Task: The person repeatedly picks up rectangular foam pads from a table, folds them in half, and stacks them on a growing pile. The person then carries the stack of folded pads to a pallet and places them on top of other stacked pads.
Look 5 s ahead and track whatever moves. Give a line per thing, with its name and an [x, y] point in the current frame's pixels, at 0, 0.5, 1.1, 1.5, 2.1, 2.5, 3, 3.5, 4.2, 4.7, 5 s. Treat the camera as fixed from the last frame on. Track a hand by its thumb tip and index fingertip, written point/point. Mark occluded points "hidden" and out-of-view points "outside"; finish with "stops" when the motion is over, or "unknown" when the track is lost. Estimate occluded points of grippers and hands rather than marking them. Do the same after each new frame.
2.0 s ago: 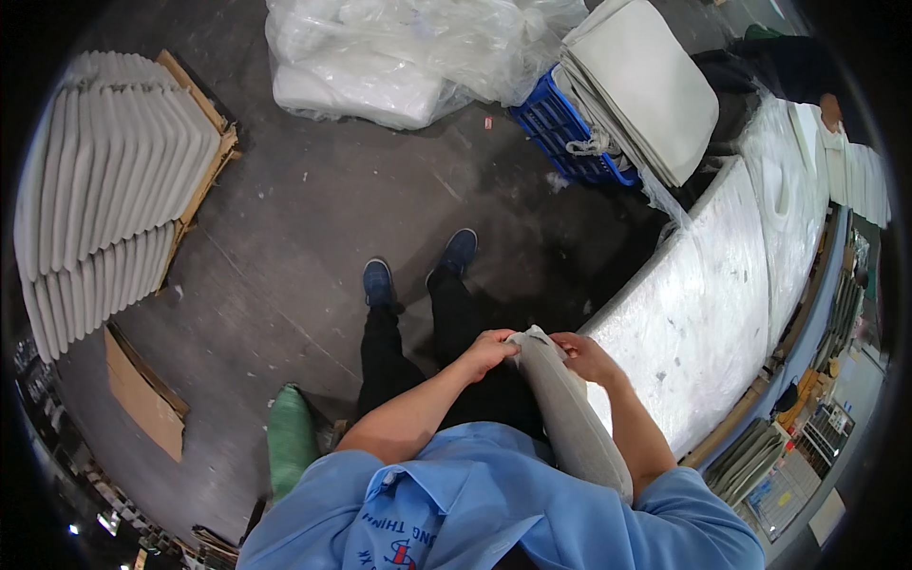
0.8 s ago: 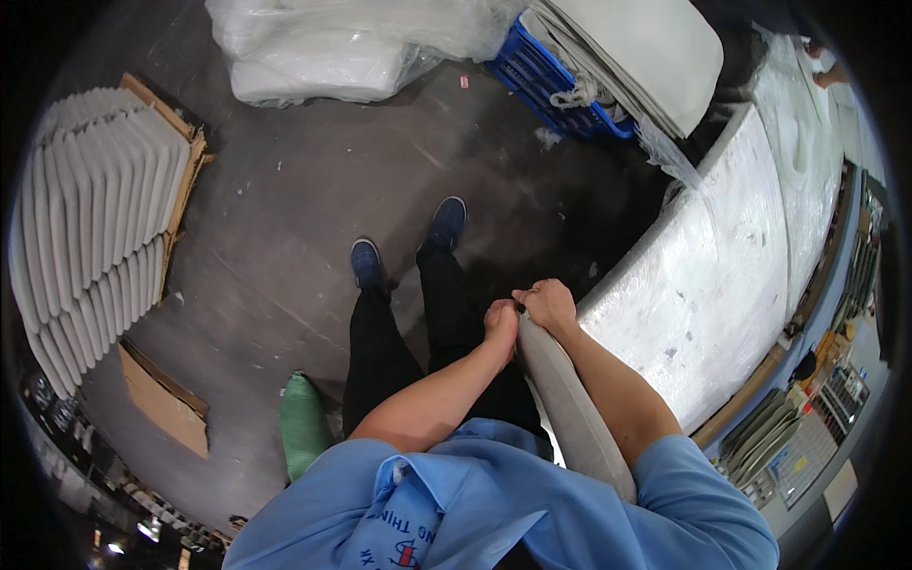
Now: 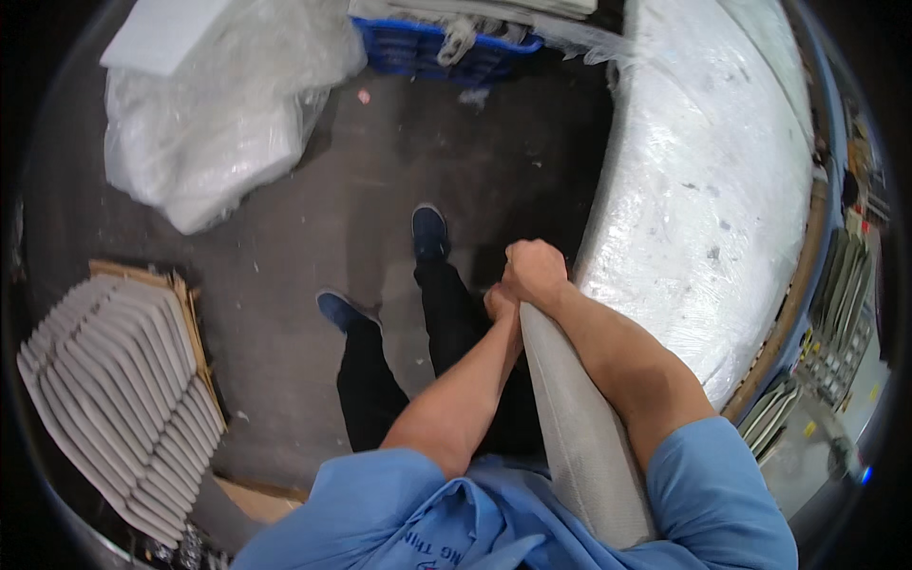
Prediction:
gray fabric-covered cushion: [581, 435] [571, 438] [567, 433] [568, 424] [626, 428] [633, 469] [696, 512] [642, 536] [648, 505] [671, 489] [672, 496]
left hand: [505, 252]/[510, 263] [514, 269]/[512, 286] [515, 265]/[512, 278] [533, 304]/[521, 315] [565, 311]/[552, 304] [623, 429]/[596, 394] [671, 556]/[701, 486] [661, 531]/[662, 499] [707, 504]/[704, 483] [723, 498]/[708, 489] [730, 511]/[713, 499]
right hand: [511, 251]/[517, 251] [519, 266]/[522, 261] [514, 260]/[518, 259] [500, 252]/[506, 254] [630, 559]/[668, 474] [566, 548]/[625, 515] [567, 546]/[617, 540] outside/[646, 536] [683, 537]/[694, 508] [699, 533]/[708, 504] [697, 529]/[706, 501]

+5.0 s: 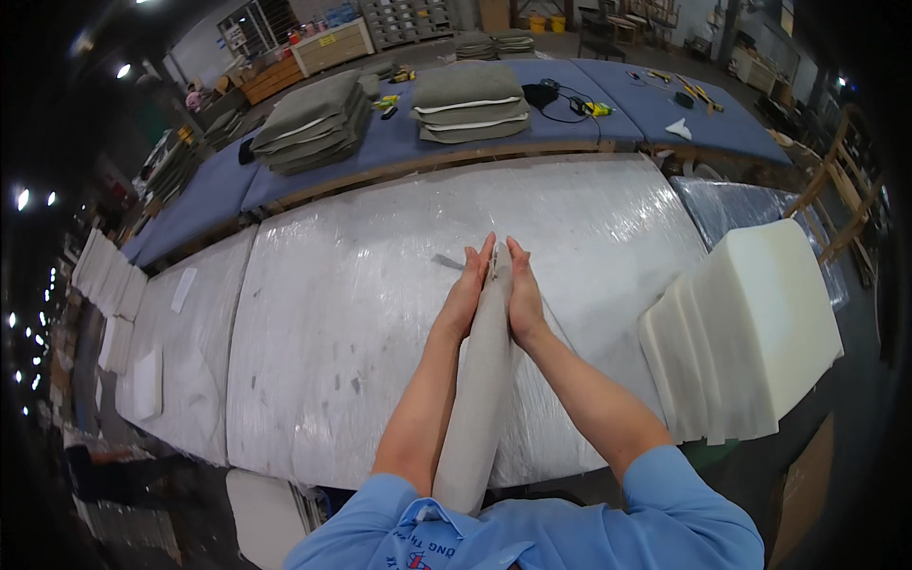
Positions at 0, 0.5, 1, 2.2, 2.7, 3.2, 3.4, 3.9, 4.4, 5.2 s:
left hand: [468, 246]/[497, 238] [496, 243]/[496, 221] [461, 252]/[484, 237] [495, 293]/[491, 268] [512, 243]/[513, 228] [490, 250]/[496, 238] [477, 277]/[493, 270] [487, 278]/[491, 260] [512, 301]/[502, 269] [540, 238]/[529, 220]
right hand: [529, 251]/[507, 242] [512, 270]/[513, 241] [526, 251]/[520, 233] unknown

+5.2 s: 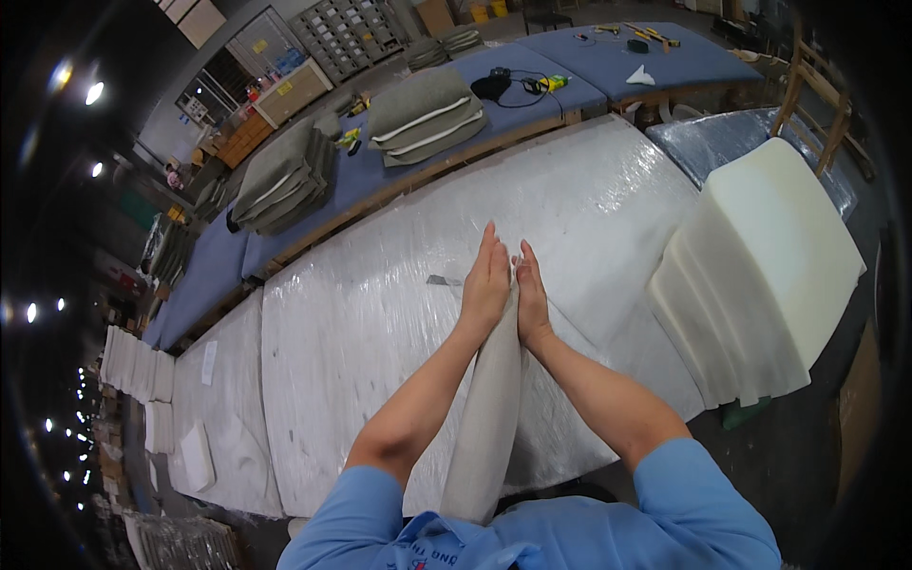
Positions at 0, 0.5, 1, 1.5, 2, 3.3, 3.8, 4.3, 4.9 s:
gray fabric-covered cushion: [490, 399] [485, 404] [481, 395] [480, 390] [488, 403] [517, 407] [529, 413] [508, 420] [508, 413]
left hand: [499, 244]/[490, 226] [492, 262]/[493, 241] [454, 275]/[461, 264] [475, 259]/[509, 282] [498, 279]/[522, 307] [509, 275]/[536, 299] [523, 275]/[541, 304] [538, 334]/[541, 304] [544, 295]/[545, 305]
right hand: [521, 261]/[520, 242] [521, 294]/[521, 273] [519, 273]/[505, 276] [522, 259]/[524, 288] [519, 254]/[540, 290] [528, 253]/[549, 283] [531, 249]/[547, 273] [517, 259]/[535, 284] [518, 257]/[534, 286]

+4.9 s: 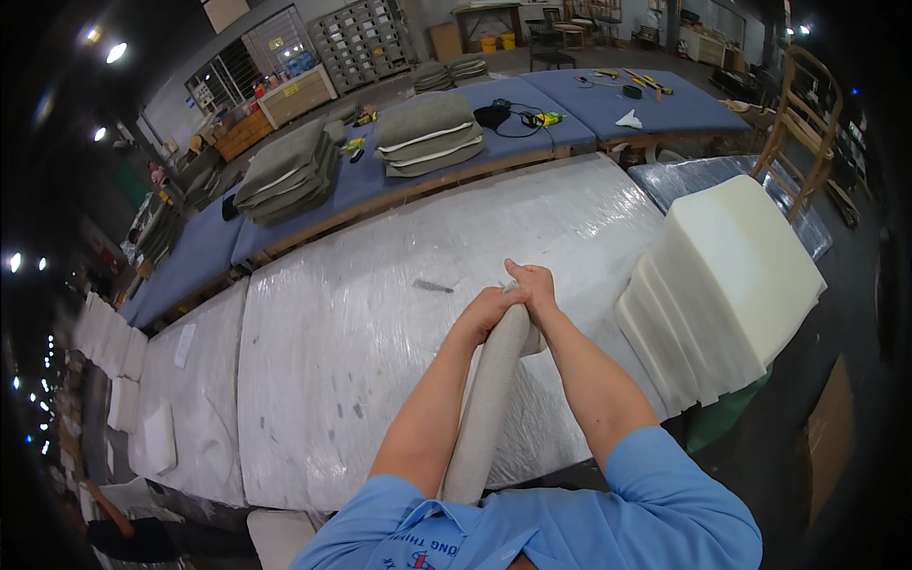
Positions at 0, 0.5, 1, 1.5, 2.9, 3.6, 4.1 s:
gray fabric-covered cushion: [487, 399] [486, 398] [465, 392] [436, 401] [470, 360] [478, 377] [503, 367]
left hand: [528, 291]/[528, 303] [507, 281]/[511, 298] [431, 488]/[424, 436] [427, 465]/[389, 433] [510, 451]/[462, 384] [485, 486]/[455, 432] [448, 433]/[427, 399]
right hand: [507, 261]/[519, 287] [499, 383]/[503, 379] [428, 405]/[442, 400] [419, 307]/[437, 309] [503, 406]/[483, 376] [501, 292]/[495, 279] [585, 267]/[585, 265]

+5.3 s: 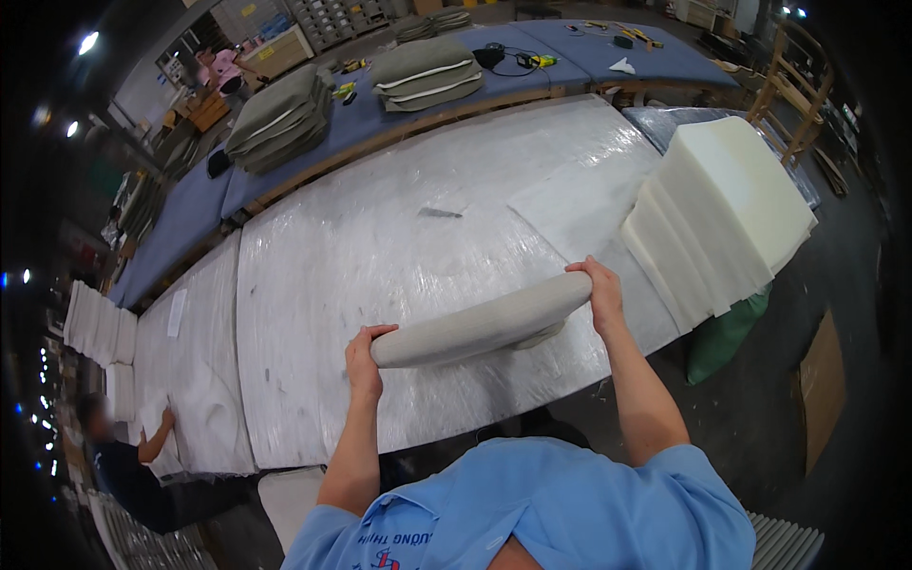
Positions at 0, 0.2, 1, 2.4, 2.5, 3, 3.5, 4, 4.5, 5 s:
gray fabric-covered cushion: [484, 325] [488, 346] [511, 410] [507, 424] [507, 425] [506, 420] [520, 419] [514, 414] [498, 405] [464, 334]
left hand: [362, 325]/[392, 328] [364, 354]/[396, 353] [446, 413]/[447, 399] [457, 346]/[453, 349] [460, 345]/[455, 347] [471, 347]/[464, 353] [470, 345]/[464, 349] [469, 344]/[462, 343] [413, 408]/[425, 401] [460, 363]/[420, 311]
right hand: [589, 255]/[569, 269] [606, 280]/[585, 290] [577, 386]/[588, 360] [502, 355]/[502, 336] [492, 353]/[497, 341] [482, 343]/[491, 344] [522, 338]/[531, 336] [526, 324]/[532, 321] [565, 354]/[573, 337] [492, 343]/[496, 337]

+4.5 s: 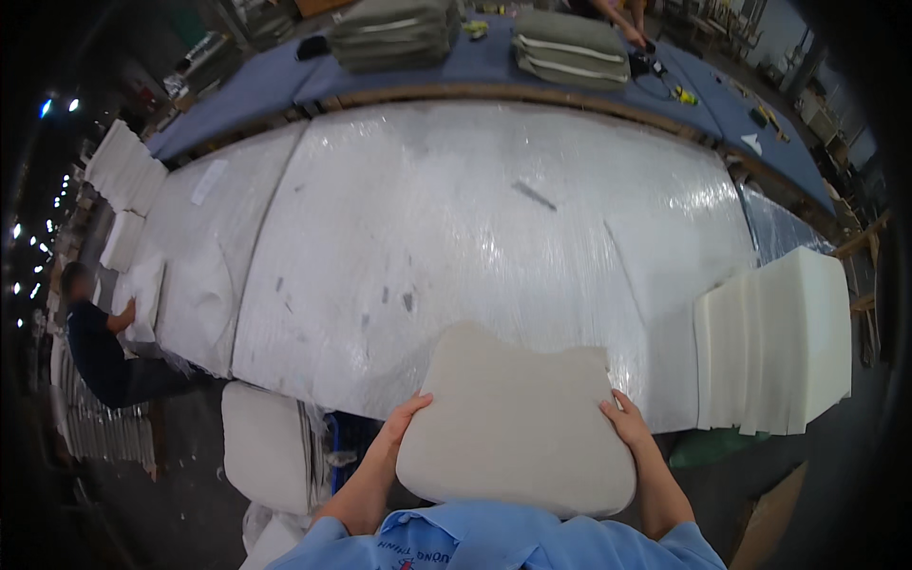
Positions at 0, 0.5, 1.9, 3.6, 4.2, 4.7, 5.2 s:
gray fabric-covered cushion: [516, 425] [527, 346] [558, 348] [580, 357] [573, 357] [491, 371] [513, 364]
left hand: [433, 397]/[445, 389] [525, 390]/[505, 312] [608, 245]/[601, 212] [644, 235]/[642, 255] [633, 223]/[630, 245] [420, 242]/[436, 249] [395, 373]/[411, 365]
right hand: [600, 401]/[611, 385] [544, 363]/[544, 352] [634, 237]/[618, 223] [668, 219]/[659, 240] [590, 356]/[595, 352] [594, 421]/[588, 412] [647, 305]/[626, 304]

